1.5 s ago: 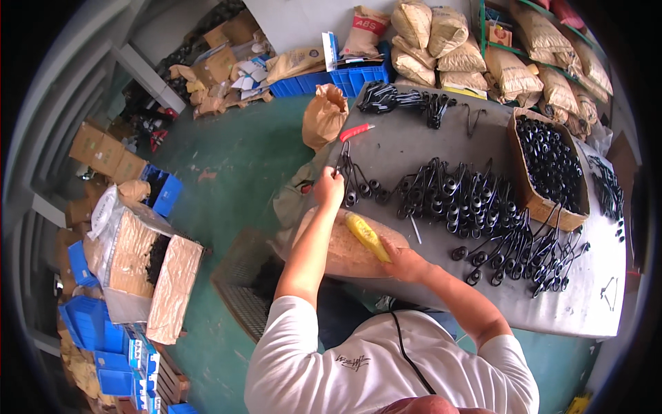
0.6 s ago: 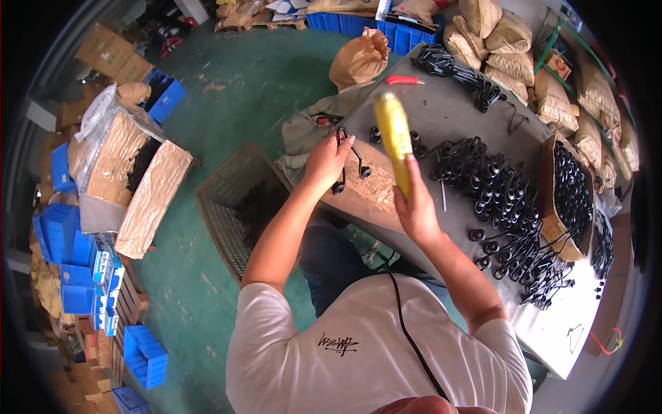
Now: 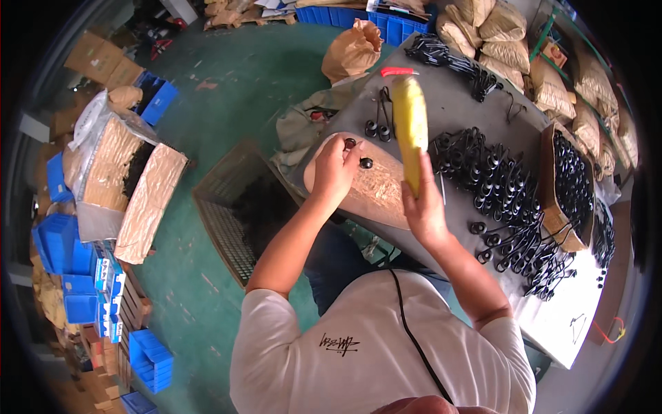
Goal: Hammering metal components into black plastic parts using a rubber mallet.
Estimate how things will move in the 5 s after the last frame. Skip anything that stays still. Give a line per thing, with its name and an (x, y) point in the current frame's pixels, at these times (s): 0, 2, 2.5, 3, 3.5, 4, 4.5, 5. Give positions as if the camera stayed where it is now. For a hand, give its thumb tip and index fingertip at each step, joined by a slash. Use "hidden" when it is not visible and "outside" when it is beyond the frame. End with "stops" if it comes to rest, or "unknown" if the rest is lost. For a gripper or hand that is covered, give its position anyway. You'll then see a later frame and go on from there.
yellow tape-wrapped mallet: (412, 132) (398, 180) (391, 123) (415, 122) (389, 153) (392, 177) (386, 179) (387, 180)
black wire frame with two wheels: (379, 114) (356, 120) (347, 147) (358, 149) (365, 150) (253, 164) hidden hidden
left hand: (363, 146)/(352, 149) (357, 102)/(360, 101) (348, 129)/(341, 132) (360, 140)/(353, 142) (370, 148)/(358, 148) (267, 159)/(255, 166) (355, 101)/(356, 101) (381, 90)/(386, 97)
right hand: (405, 185)/(424, 149) (405, 212)/(410, 180) (396, 176)/(407, 140) (414, 175)/(424, 140) (394, 187)/(398, 156) (408, 208)/(406, 180) (400, 211)/(399, 180) (397, 212)/(400, 182)

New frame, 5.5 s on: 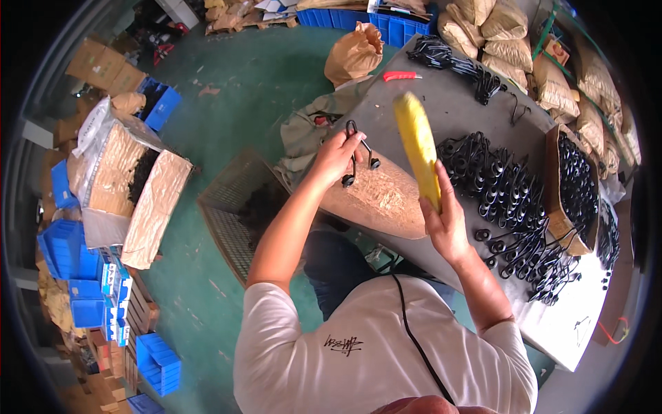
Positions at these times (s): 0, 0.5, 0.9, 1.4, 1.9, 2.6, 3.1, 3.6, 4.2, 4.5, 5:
yellow tape-wrapped mallet: (419, 148) (394, 159) (407, 137) (395, 179) (404, 194) (384, 182) (408, 211) (374, 182) (387, 177) (394, 170) (391, 192)
black wire frame with two wheels: (358, 151) (359, 148) (363, 158) (328, 163) hidden hidden hidden hidden hidden hidden hidden
black wire frame with two wheels: hidden hidden hidden hidden hidden (475, 140) (365, 145) (349, 166) (353, 168) (366, 165) (314, 176)
left hand: (357, 136)/(361, 141) (360, 133)/(357, 133) (368, 150)/(357, 150) (322, 151)/(312, 159) (321, 151)/(314, 143) (472, 144)/(465, 131) (366, 113)/(379, 117) (353, 143)/(346, 143) (355, 152)/(349, 149) (370, 159)/(361, 156) (299, 168)/(297, 172)
right hand: (423, 202)/(436, 165) (403, 186)/(409, 156) (406, 192)/(422, 155) (406, 208)/(408, 177) (401, 223)/(401, 197) (398, 234)/(402, 212) (410, 229)/(411, 213) (408, 209)/(425, 175) (407, 204)/(417, 170) (401, 202)/(413, 169) (407, 207)/(411, 177)

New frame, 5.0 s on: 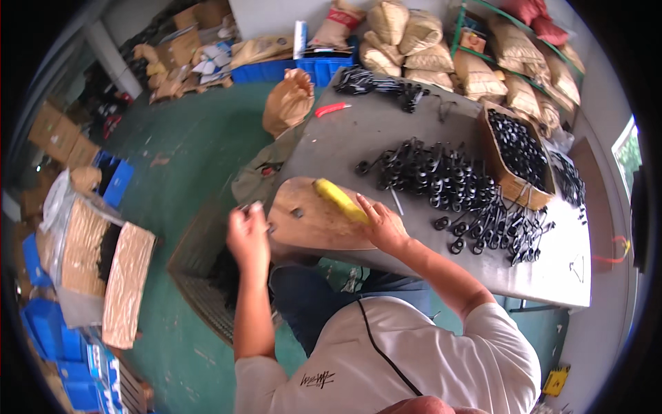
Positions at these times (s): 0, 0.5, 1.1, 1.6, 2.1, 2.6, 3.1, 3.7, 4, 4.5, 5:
yellow tape-wrapped mallet: (342, 203) (357, 216) (357, 216) (356, 212) (325, 172) (349, 159) (336, 189) (347, 206) (347, 206) (339, 200) (353, 173)
black wire frame with two wheels: hidden hidden (352, 188) (303, 187) (299, 188) (309, 184) (313, 190) (225, 261) hidden hidden hidden
black wire frame with two wheels: hidden hidden hidden hidden hidden hidden hidden (461, 157) (419, 127) (305, 190) (305, 191)
left hand: (256, 206)/(255, 212) (231, 242)/(221, 239) (354, 174)/(352, 168) (298, 163)/(304, 163) (297, 167)/(288, 172) (306, 173)/(300, 179) (311, 183)/(303, 189) (218, 234)/(209, 235) (301, 195)/(289, 179) (301, 162)/(308, 163) (303, 171)/(296, 175)
right hand: (364, 223)/(361, 194) (421, 151)/(431, 152) (365, 205)/(368, 197) (365, 222)/(364, 205) (343, 205)/(347, 168) (364, 192)/(370, 151) (348, 217)/(347, 186) (455, 161)/(461, 161) (423, 156)/(426, 152) (359, 222)/(359, 195) (361, 206)/(369, 170)

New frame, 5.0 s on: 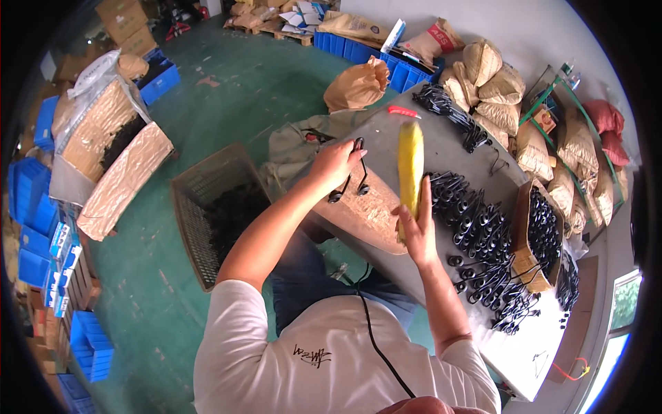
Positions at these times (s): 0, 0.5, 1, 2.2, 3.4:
yellow tape-wrapped mallet: (410, 176) (394, 194) (379, 192) (403, 208) (422, 177)
black wire frame with two wheels: (354, 171) (358, 176) (374, 163) hidden hidden
black wire frame with two wheels: hidden hidden hidden (490, 186) (351, 168)
left hand: (362, 153)/(352, 152) (367, 156)/(362, 153) (378, 169)/(369, 168) (373, 191)/(373, 172) (357, 151)/(347, 150)
right hand: (400, 209)/(421, 181) (393, 216)/(404, 190) (378, 220)/(387, 191) (490, 197)/(492, 198) (409, 206)/(435, 178)

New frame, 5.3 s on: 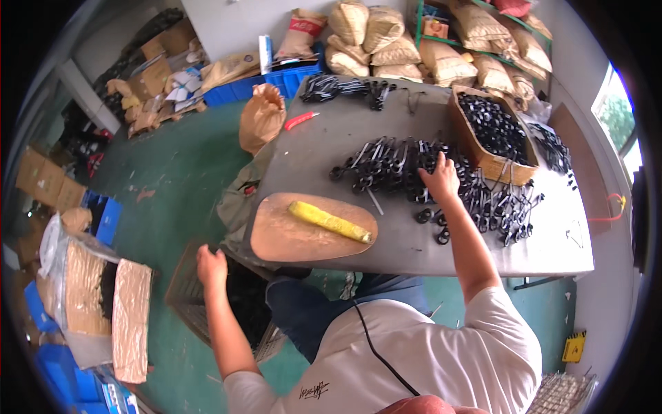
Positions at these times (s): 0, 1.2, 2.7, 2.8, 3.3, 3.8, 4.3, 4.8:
yellow tape-wrapped mallet: (330, 221) (349, 207) (340, 224) (344, 225) (344, 225) (329, 218) (346, 211) (314, 213)
black wire frame with two wheels: hidden (283, 201) (228, 237) (200, 243) hidden hidden hidden hidden
black wire frame with two wheels: hidden hidden hidden hidden (402, 137) (283, 222) (282, 213) (277, 212)
left hand: (217, 251)/(206, 247) (277, 187)/(273, 190) (220, 227)/(215, 238) (209, 239)/(202, 248) (246, 237)/(234, 228) (277, 192)/(287, 192) (274, 191)/(269, 193) (275, 194)/(271, 191)
right hand: (421, 170)/(442, 151) (351, 220)/(347, 200) (367, 217)/(364, 197) (383, 188)/(387, 175) (397, 150)/(402, 141) (337, 235)/(330, 206) (339, 218)/(339, 201) (319, 225)/(314, 195)

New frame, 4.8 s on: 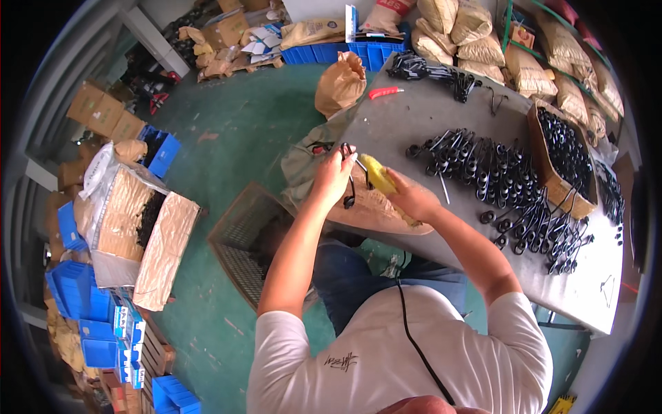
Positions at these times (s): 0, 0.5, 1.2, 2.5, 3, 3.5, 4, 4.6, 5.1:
yellow tape-wrapped mallet: (384, 184) (411, 137) (403, 200) (403, 200) (399, 187) (381, 141) (398, 144) (389, 180) (392, 196)
black wire frame with two wheels: (351, 174) (370, 172) (261, 182) hidden hidden hidden hidden hidden hidden
black wire frame with two wheels: hidden hidden hidden (365, 181) (352, 174) (350, 171) (357, 174) (349, 176) hidden
left hand: (353, 156)/(349, 151) (371, 167)/(362, 167) (268, 179)/(265, 177) (353, 162)/(350, 152) (349, 146)/(352, 147) (343, 151)/(337, 152) (352, 157)/(346, 159) (341, 168)/(335, 170) (268, 201)/(259, 195)
right hand: (388, 196)/(389, 166) (408, 181)/(419, 143) (449, 169)/(456, 156) (387, 190)/(376, 169) (413, 209)/(414, 193) (392, 188)/(397, 151) (405, 189)/(410, 155) (399, 208)/(397, 180) (462, 147)/(472, 146)

